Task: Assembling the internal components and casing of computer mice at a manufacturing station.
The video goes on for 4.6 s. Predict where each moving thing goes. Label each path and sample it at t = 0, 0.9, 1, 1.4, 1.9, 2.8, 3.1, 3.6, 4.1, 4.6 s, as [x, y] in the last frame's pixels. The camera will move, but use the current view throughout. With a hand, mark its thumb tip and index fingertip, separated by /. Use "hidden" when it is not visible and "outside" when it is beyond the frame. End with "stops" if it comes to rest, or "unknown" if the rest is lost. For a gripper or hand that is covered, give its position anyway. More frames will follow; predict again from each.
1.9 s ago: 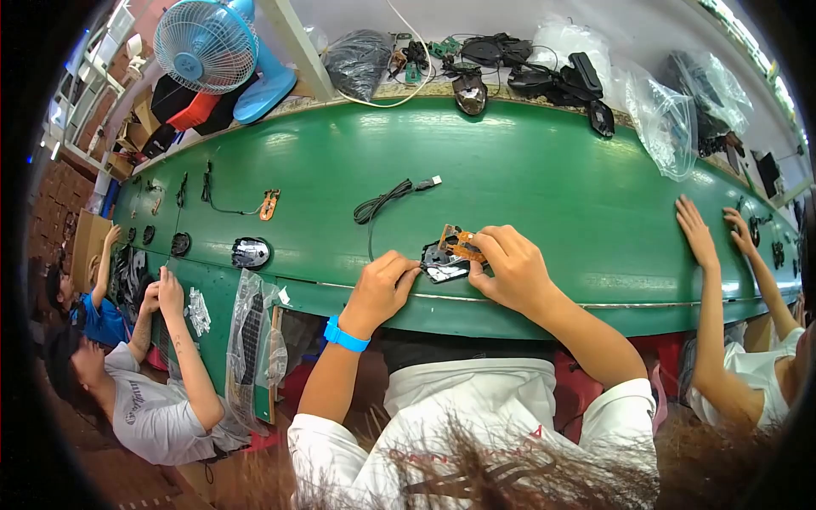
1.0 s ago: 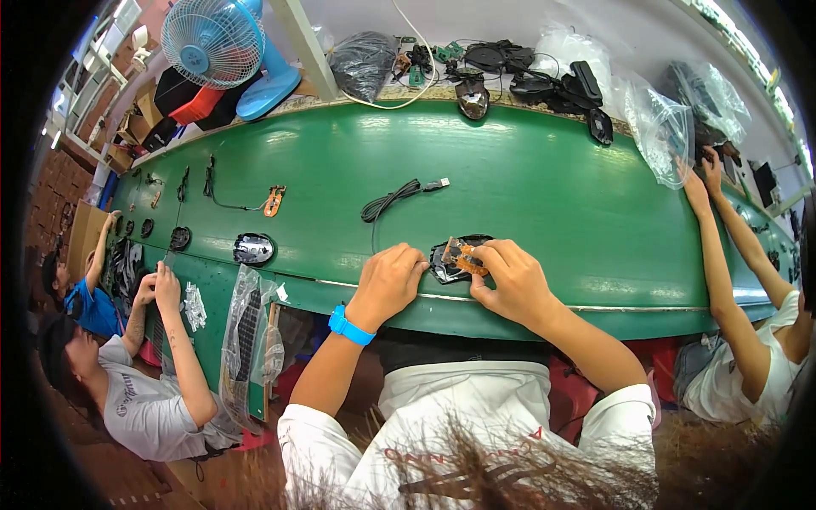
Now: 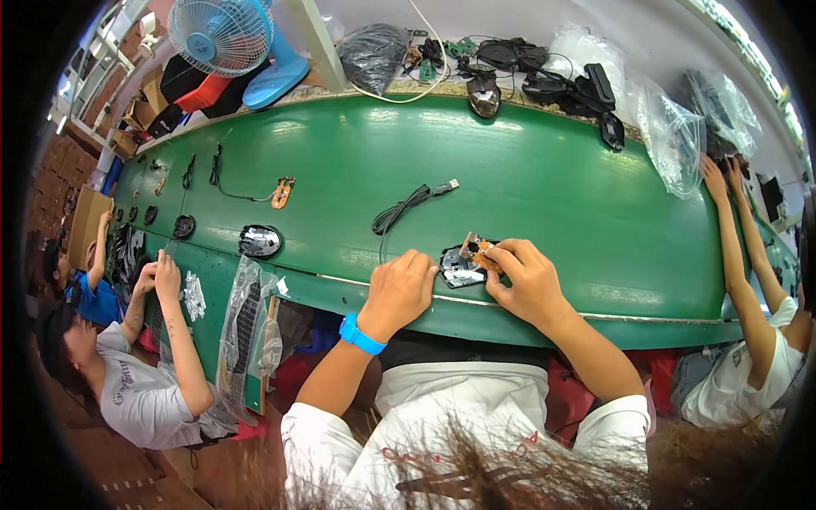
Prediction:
black mouse bottom shell: [465, 265] [475, 271] [475, 270] [477, 265] [477, 262] [486, 265] [492, 266] [508, 269] [510, 269] [515, 262]
orange circuit board with USB cable: [481, 252] [487, 254] [486, 255] [487, 261] [485, 266] [487, 267] [491, 269] [505, 271] [505, 271] [509, 264]
left hand: [431, 269]/[426, 271] [464, 300]/[467, 279] [465, 302]/[466, 278] [460, 311]/[473, 282] [460, 313]/[478, 284] [455, 316]/[475, 291] [459, 312]/[482, 287] [472, 302]/[503, 280] [474, 302]/[497, 285] [484, 287]/[499, 276]
right hand: [494, 270]/[490, 252] [502, 273]/[499, 259] [502, 274]/[496, 259] [508, 277]/[493, 267] [514, 284]/[492, 272] [514, 291]/[493, 275] [520, 299]/[497, 278] [539, 296]/[520, 277] [534, 294]/[519, 276] [526, 301]/[514, 285]

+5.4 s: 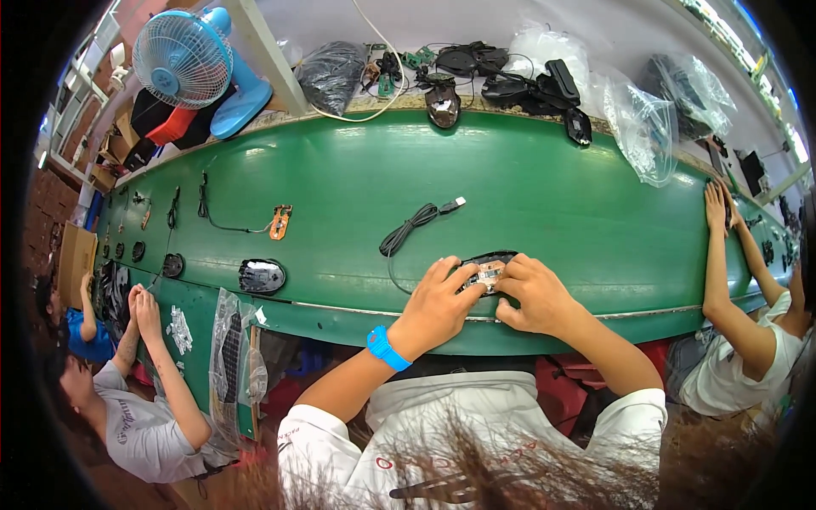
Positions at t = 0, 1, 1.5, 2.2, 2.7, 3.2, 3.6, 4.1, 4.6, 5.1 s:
black mouse bottom shell: [487, 274] [517, 261] stops
orange circuit board with USB cable: [486, 275] [511, 265] stops
black mouse bottom shell: [261, 275] [261, 275] [261, 275] [261, 275] [285, 284] [357, 275] [372, 275] [356, 278] [369, 270] [380, 279]
small clear plastic lens: hidden hidden hidden hidden hidden hidden [418, 246] [402, 259] [387, 271] [387, 271]
left hand: [470, 299]/[484, 287] [387, 309]/[391, 294] [389, 303]/[384, 299] [387, 296]/[383, 293] [310, 281]/[281, 243] [379, 283]/[353, 244] [384, 294]/[364, 255] [387, 292]/[369, 254] [392, 297]/[387, 268] [305, 243]/[302, 216]
right hand: [503, 307]/[498, 291] [557, 256]/[553, 245] unknown

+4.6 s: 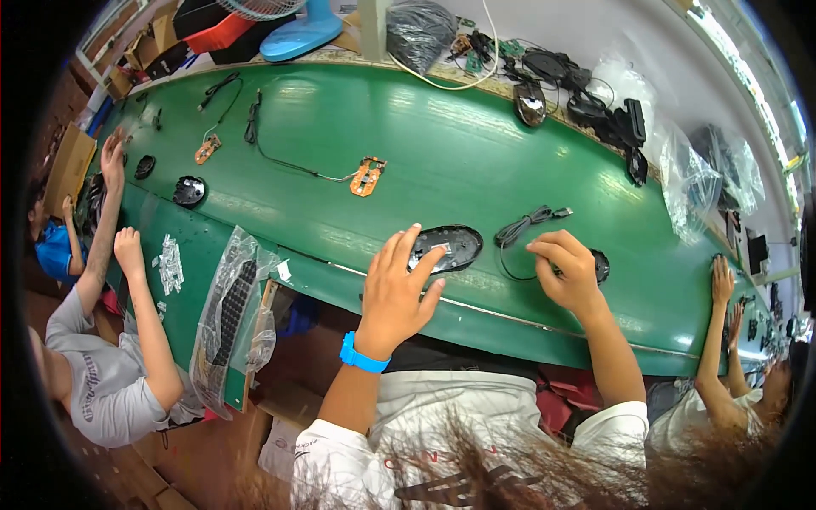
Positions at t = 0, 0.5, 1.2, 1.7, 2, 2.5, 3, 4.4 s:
black mouse bottom shell: [446, 249] [466, 263] [466, 263] [466, 263] [466, 263] [466, 263] [466, 263] [482, 269]
orange circuit board with USB cable: [367, 176] [367, 176] [391, 195] [449, 213] [479, 240] [472, 250] [471, 252] [479, 252]
left hand: [438, 281]/[444, 249] [351, 196]/[359, 165] [373, 211]/[368, 207] [394, 233]/[401, 215] [407, 268]/[409, 260] [415, 270]/[413, 264] [416, 264]/[412, 261] [461, 295]/[465, 269]
right hand: [543, 255]/[533, 248] [546, 265]/[541, 259] [386, 219]/[411, 195] [445, 232]/[456, 200] [481, 255]/[488, 231] [481, 272]/[484, 248] [478, 274]/[480, 249] [494, 266]/[485, 254]

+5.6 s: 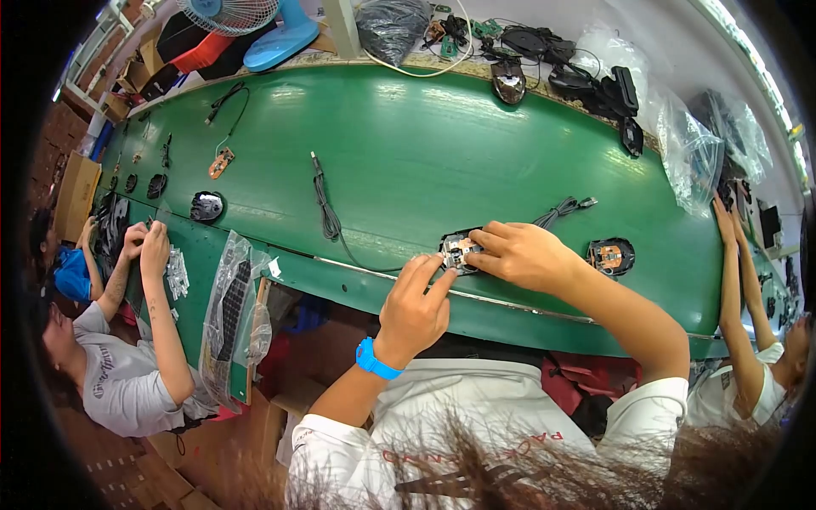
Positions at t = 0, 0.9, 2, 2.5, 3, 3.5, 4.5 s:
black mouse bottom shell: [467, 251] [487, 253] [496, 254] [498, 255] [505, 234] [504, 235] [513, 237]
orange circuit board with USB cable: [464, 251] [480, 253] [489, 255] [491, 256] [491, 233] [497, 235] [505, 236]
left hand: [439, 293]/[452, 270] [449, 282]/[478, 261] [454, 281]/[477, 265] [468, 279]/[481, 265] [464, 255]/[481, 240] [465, 255]/[493, 240] [474, 251]/[496, 239]
right hand: [490, 265]/[470, 253] [507, 273]/[493, 258] [512, 279]/[501, 262] [523, 276]/[511, 266] [550, 253]/[544, 244] [518, 264]/[509, 241] [561, 256]/[558, 233]

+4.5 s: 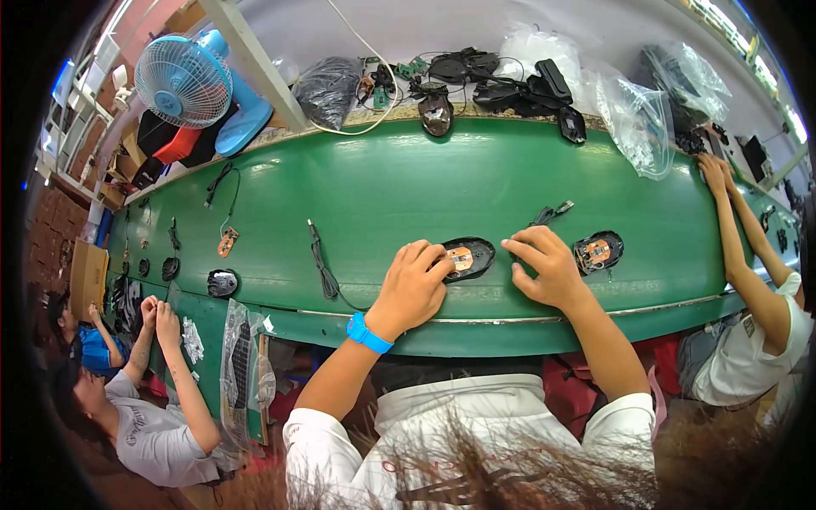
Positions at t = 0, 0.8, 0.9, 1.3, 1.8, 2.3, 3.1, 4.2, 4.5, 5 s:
black mouse bottom shell: [462, 259] [470, 259] [471, 259] [480, 262] stops
orange circuit board with USB cable: [456, 259] [465, 259] [466, 259] [475, 264] stops
black mouse bottom shell: [223, 282] [223, 282] [223, 282] [223, 282] [223, 282] [223, 282] [223, 282] [223, 282] [232, 287] [269, 266]
left hand: [436, 279]/[452, 264] [435, 276]/[460, 260] [435, 278]/[460, 260] [396, 313]/[411, 300] [320, 309]/[321, 299] [325, 305]/[323, 295] [340, 320]/[331, 298] [258, 295]/[235, 264] [261, 288]/[243, 262] [277, 282]/[271, 279]
right hand: [521, 263]/[509, 243] [520, 262]/[510, 245] [519, 262]/[510, 246] [520, 265]/[511, 251] [519, 268]/[511, 258] [519, 270]/[510, 259] [542, 236]/[534, 213] [634, 161]/[633, 157] [641, 165]/[640, 161] [574, 158]/[570, 151]

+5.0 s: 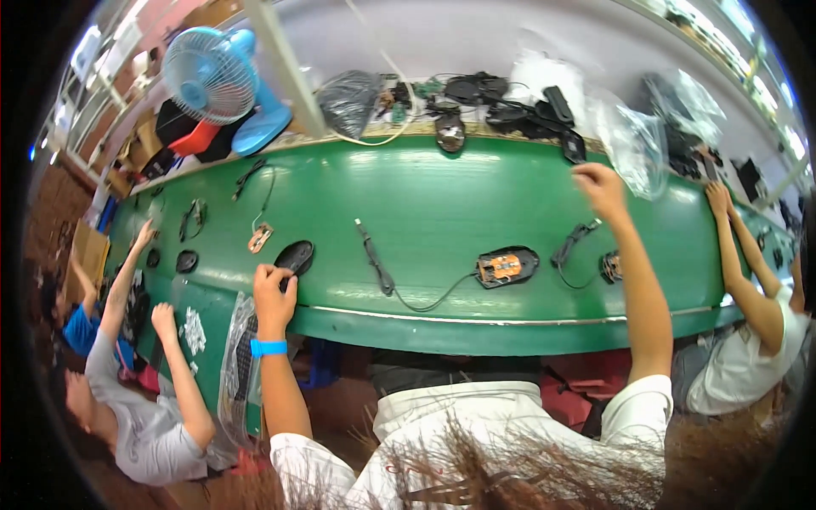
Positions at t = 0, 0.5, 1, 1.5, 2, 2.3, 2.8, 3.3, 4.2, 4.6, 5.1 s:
black mouse bottom shell: [293, 260] [349, 285] [341, 285] [337, 283] [341, 282] [360, 288] stops
orange circuit board with USB cable: [260, 237] [260, 237] [260, 237] [260, 237] [260, 237] [260, 237] [274, 239] [306, 256] [355, 249] [347, 262] [367, 266]
small clear plastic lens: hidden [493, 217] [370, 261] [345, 282] [343, 283] [360, 287] stops
left hand: [292, 281]/[287, 277] [335, 307]/[323, 281] [357, 304]/[341, 267] [361, 306]/[351, 278] [357, 306]/[351, 285] [287, 265]/[281, 243] [283, 247]/[272, 232] [299, 263]/[304, 250] [339, 281]/[337, 266] [322, 306]/[318, 299] [337, 305]/[335, 300]
right hand: [578, 177]/[575, 172] [500, 212]/[493, 204] [391, 257]/[388, 252] [377, 272]/[374, 265] [483, 264]/[481, 260] [490, 262]/[487, 261] [471, 281]/[470, 278] [322, 277]/[332, 253] [364, 247]/[353, 242] [370, 274]/[349, 248] [389, 277]/[367, 246]

